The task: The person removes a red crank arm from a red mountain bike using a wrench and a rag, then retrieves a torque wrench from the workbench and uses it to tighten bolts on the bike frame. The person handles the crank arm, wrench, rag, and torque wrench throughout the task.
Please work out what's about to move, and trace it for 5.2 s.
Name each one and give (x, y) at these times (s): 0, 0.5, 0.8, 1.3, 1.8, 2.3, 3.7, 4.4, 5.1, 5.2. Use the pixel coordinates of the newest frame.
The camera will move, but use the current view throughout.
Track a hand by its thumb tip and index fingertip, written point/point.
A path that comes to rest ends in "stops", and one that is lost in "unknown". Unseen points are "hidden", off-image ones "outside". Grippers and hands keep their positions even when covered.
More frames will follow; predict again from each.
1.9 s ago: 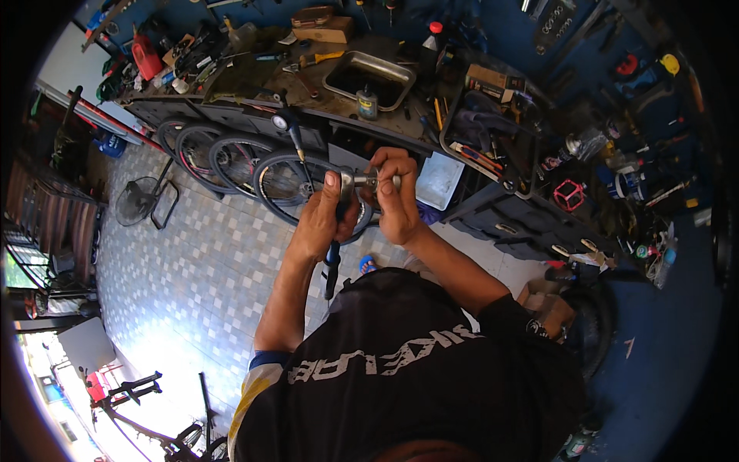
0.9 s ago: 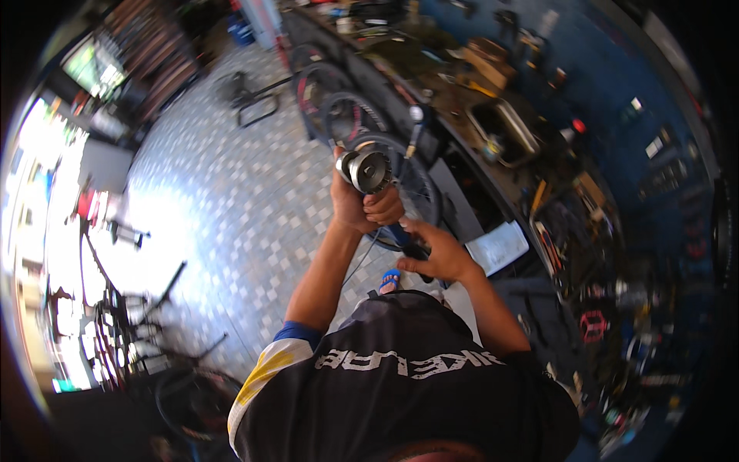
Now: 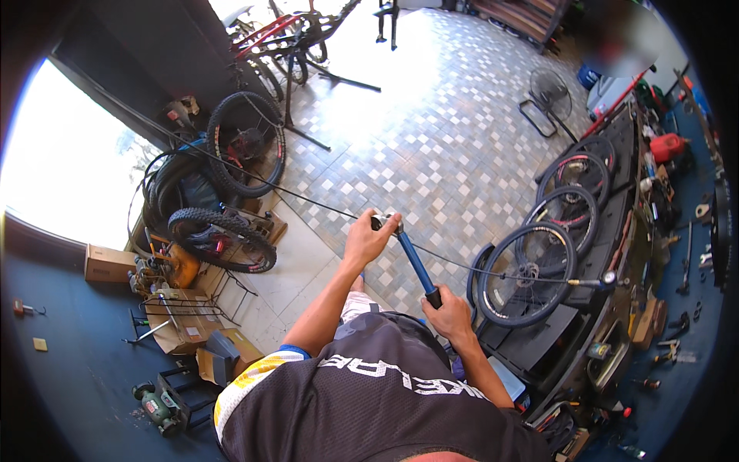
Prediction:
blue torque wrench with black grip and socket: (415, 259) (330, 191) (318, 174) (341, 156) (461, 263) outside hidden hidden hidden hidden
left hand: (397, 215)/(378, 227) (294, 172)/(283, 166) (278, 153)/(277, 159) (312, 126)/(305, 118) (461, 198)/(457, 198) (477, 286)/(472, 278) (434, 219)/(428, 213) (317, 131)/(311, 134) (298, 55)/(293, 59) (294, 50)/(289, 54)
right hand: (425, 301)/(435, 288) (351, 227)/(361, 215) (337, 207)/(345, 195) (355, 196)/(364, 185) (429, 299)/(447, 297) (533, 457)/(529, 461) (577, 386)/(586, 403) (428, 103)/(437, 96) (375, 65)/(378, 66) (373, 64)/(376, 66)

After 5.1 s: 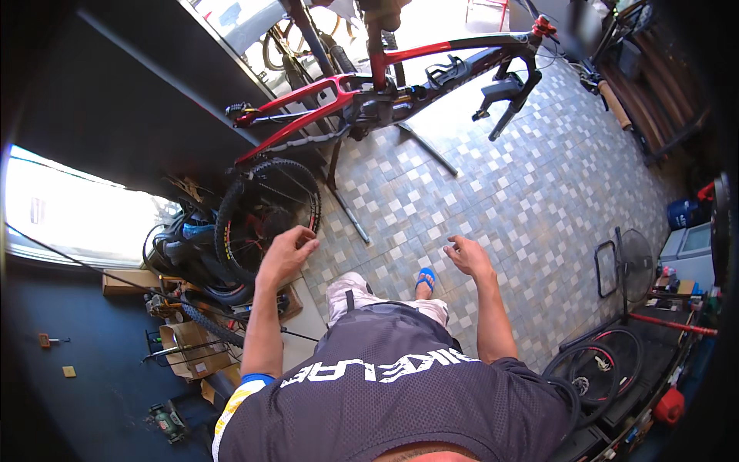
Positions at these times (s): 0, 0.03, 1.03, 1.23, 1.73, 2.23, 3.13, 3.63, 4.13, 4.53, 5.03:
black crank arm with spindle and red pedal: hidden hidden hidden hidden hidden hidden (348, 108) (350, 114) (354, 119) (358, 126) (340, 133)
left hand: (319, 244)/(313, 238) (313, 233)/(308, 227) (345, 108)/(362, 103) (346, 111)/(362, 107) (348, 112)/(364, 107) (348, 120)/(362, 111) (346, 120)/(358, 108) (351, 124)/(361, 112) (352, 124)/(361, 116) (358, 135)/(368, 125) (356, 125)/(361, 128)
right hand: (445, 249)/(451, 240) (443, 244)/(448, 236) (398, 175)/(395, 169) (426, 205)/(427, 201) (411, 163)/(410, 162) (318, 120)/(316, 122) (322, 134)/(323, 138) stops

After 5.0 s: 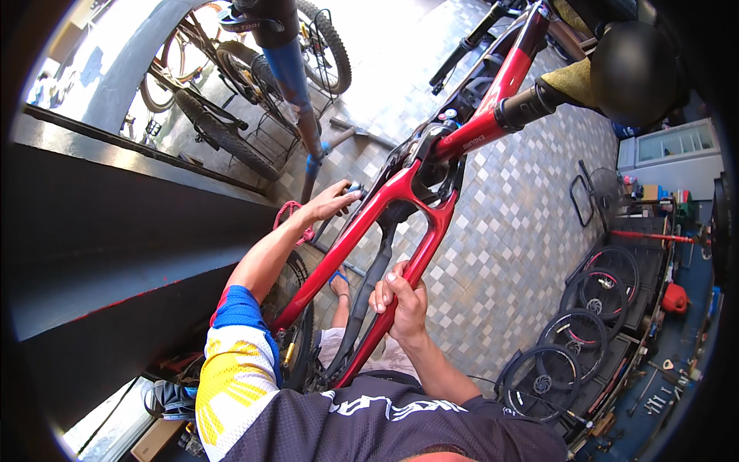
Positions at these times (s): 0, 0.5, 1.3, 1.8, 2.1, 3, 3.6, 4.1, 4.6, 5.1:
black crank arm with spindle and red pedal: (335, 208) (312, 187) (241, 180) (561, 436) outside outside outside outside outside outside
left hand: (360, 194)/(357, 188) (327, 156)/(323, 164) (209, 134)/(277, 179) (608, 451)/(580, 436) (589, 452)/outside outside outside (509, 460)/(507, 454) outside/(513, 458) (498, 446)/(495, 440)
right hand: (392, 273)/(395, 278) (391, 272)/(394, 275) (396, 279)/(421, 251) (485, 426)/(509, 399) outside/(518, 461) outside outside outside outside outside

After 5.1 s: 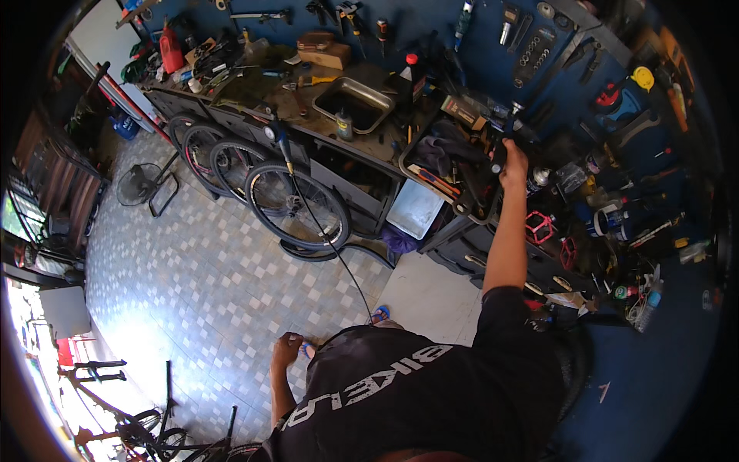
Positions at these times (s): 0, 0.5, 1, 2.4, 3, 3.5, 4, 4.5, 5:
blue torque wrench with black grip and socket: (507, 139) (279, 223) (156, 356) (127, 408) (119, 413) (113, 411) (128, 427) (137, 434) (121, 427)
left hand: (301, 336)/(298, 337) (198, 284)/(205, 274) (110, 371)/(117, 360) (117, 430)/(117, 423) (112, 438)/(113, 431) (106, 437)/(105, 428) (123, 454)/(122, 445) (135, 459)/(132, 452) (113, 446)/(111, 439)
right hand: (504, 138)/(500, 141) (258, 275)/(265, 259) (172, 373)/(162, 354) (122, 395)/(126, 393) (107, 393)/(115, 398) (97, 388)/(108, 391) (113, 402)/(115, 408) (118, 409)/(120, 416) (106, 402)/(107, 408)

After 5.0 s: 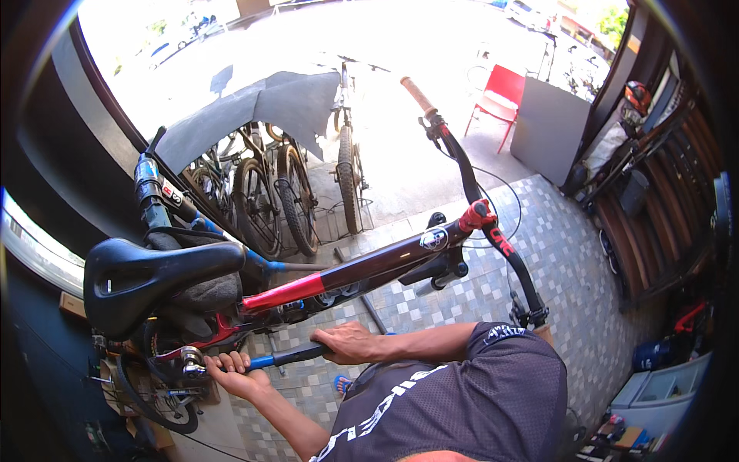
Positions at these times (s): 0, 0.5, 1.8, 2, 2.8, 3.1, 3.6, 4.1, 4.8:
blue torque wrench with black grip and socket: (261, 362) (271, 386) (297, 364) (305, 347) (297, 332) (296, 333) (298, 333) (300, 332) (304, 328)
left hand: (201, 358)/(217, 367) (210, 390)/(231, 398) (255, 375)/(261, 365) (260, 359)/(269, 352) (259, 331)/(268, 330) (259, 330)/(267, 330) (255, 334)/(267, 329) (261, 327)/(267, 329) (261, 326)/(266, 328)
right hand: (326, 356)/(317, 338) (332, 372)/(323, 357) (344, 362)/(346, 347) (346, 342)/(348, 329) (326, 333)/(319, 318) (327, 333)/(318, 318) (330, 335)/(327, 320) (330, 335)/(340, 320) (337, 331)/(343, 318)

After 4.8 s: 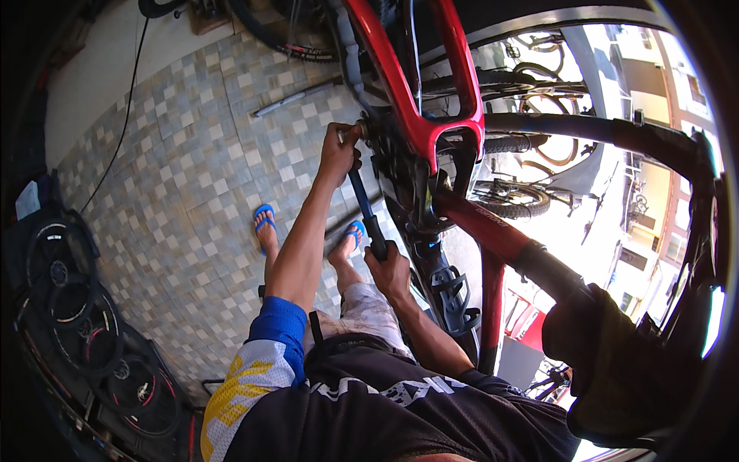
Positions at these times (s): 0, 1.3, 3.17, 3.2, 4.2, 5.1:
blue torque wrench with black grip and socket: (364, 200) (346, 182) (470, 374) (474, 377) (529, 317) (433, 165)
left hand: (359, 127)/(352, 130) (354, 139)/(348, 135) (462, 369)/(486, 355) (463, 375)/(489, 362) (407, 308)/(416, 271) (248, 148)/(239, 134)
right hand: (366, 250)/(380, 252) (341, 217)/(353, 211) (448, 393)/(475, 386) (450, 394)/(478, 388) (521, 322)/(516, 316) (431, 213)/(433, 196)

